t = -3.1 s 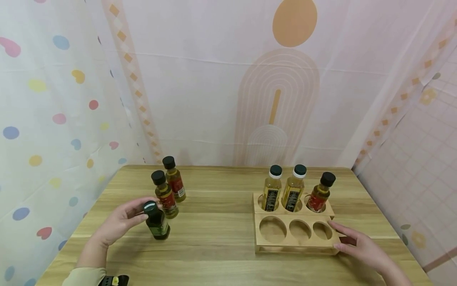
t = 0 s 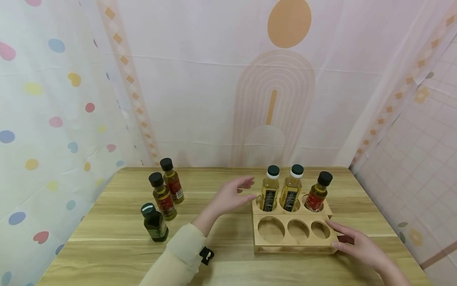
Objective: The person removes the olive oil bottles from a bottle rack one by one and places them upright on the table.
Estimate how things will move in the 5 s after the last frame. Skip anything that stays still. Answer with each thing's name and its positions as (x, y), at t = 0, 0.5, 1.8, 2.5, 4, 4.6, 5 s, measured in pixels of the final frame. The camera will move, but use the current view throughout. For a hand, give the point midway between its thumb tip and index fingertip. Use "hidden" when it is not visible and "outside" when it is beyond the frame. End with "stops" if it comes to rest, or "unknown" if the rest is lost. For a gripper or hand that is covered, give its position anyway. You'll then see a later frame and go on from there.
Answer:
clear oil bottle with black label: (270, 190) (270, 190) (270, 190) (266, 182) (205, 181) (199, 181) (197, 181)
left hand: (246, 185) (255, 177) (264, 173) (257, 162) (196, 162) (188, 162) (186, 160)

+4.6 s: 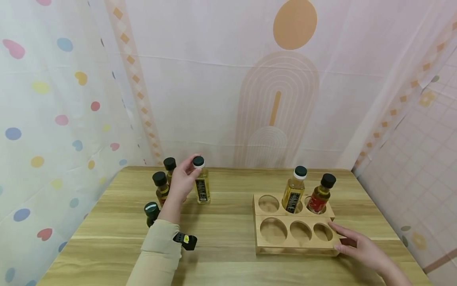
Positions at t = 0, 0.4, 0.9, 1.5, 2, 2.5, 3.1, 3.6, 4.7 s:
left hand: (191, 161) (189, 160) (189, 159) (186, 163) (188, 175) (199, 186) (221, 199) (237, 203) (279, 181)

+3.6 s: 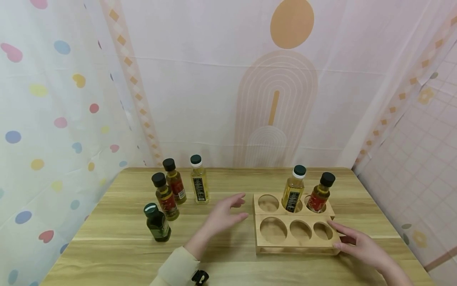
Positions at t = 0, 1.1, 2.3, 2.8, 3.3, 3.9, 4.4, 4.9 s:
clear oil bottle with black label: (294, 190) (294, 190) (294, 190) (294, 190) (295, 191) (290, 184) (276, 184) (250, 186)
left hand: (237, 203) (278, 180) (286, 172) (289, 172) (288, 174) (281, 164) (268, 164) (241, 166)

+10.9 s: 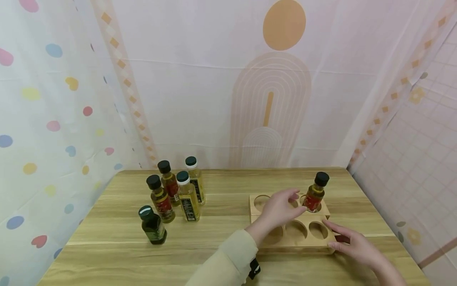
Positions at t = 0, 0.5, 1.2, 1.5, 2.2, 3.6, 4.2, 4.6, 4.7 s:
oil bottle with red label: (315, 193) (315, 193) (315, 193) (316, 193) (316, 196) (288, 194) (255, 194) (234, 198) (229, 201)
left hand: (292, 197) (300, 188) (310, 184) (310, 183) (310, 185) (281, 176) (246, 177) (225, 182) (219, 184)

